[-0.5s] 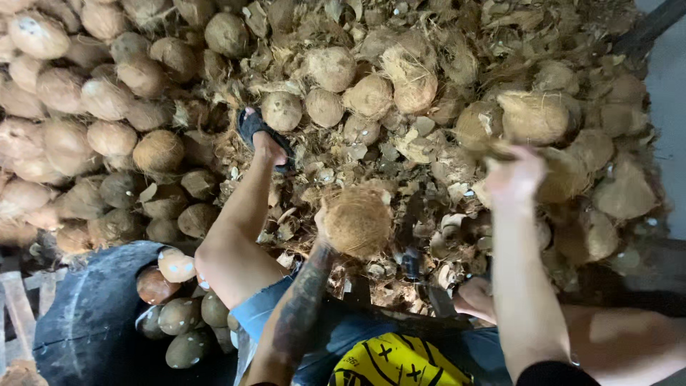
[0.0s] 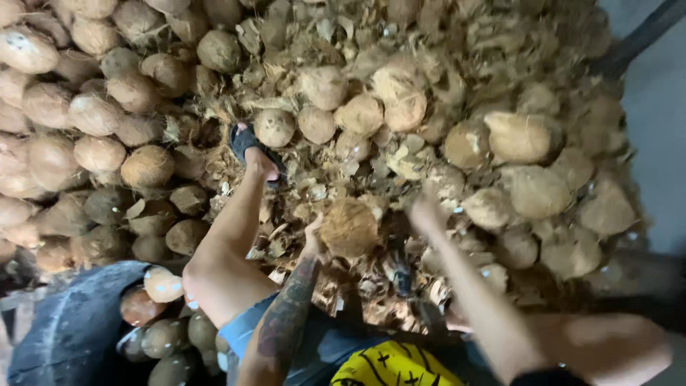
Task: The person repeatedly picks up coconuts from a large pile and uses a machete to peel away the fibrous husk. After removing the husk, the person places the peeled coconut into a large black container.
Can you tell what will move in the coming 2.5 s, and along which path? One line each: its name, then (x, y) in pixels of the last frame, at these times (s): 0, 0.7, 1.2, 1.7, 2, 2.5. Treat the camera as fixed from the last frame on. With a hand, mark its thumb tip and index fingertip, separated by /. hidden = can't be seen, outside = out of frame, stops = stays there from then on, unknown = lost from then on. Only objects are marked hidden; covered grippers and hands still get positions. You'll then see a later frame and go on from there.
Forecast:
brown fibrous coconut: (349, 227) (345, 232) (350, 244) (349, 236) (350, 233) (356, 227)
machete with dark handle: (400, 266) (419, 233) (388, 295) (393, 289) (508, 313) (389, 286)
left hand: (323, 211)/(343, 214) (318, 221)/(344, 217) (334, 220)/(350, 222) (332, 217)/(350, 217) (330, 215)/(348, 215) (331, 220)/(353, 219)
right hand: (413, 191)/(422, 199) (395, 278)/(403, 278) (381, 335)/(394, 359) (390, 321)/(395, 318) (388, 320)/(398, 340) (379, 340)/(382, 354)

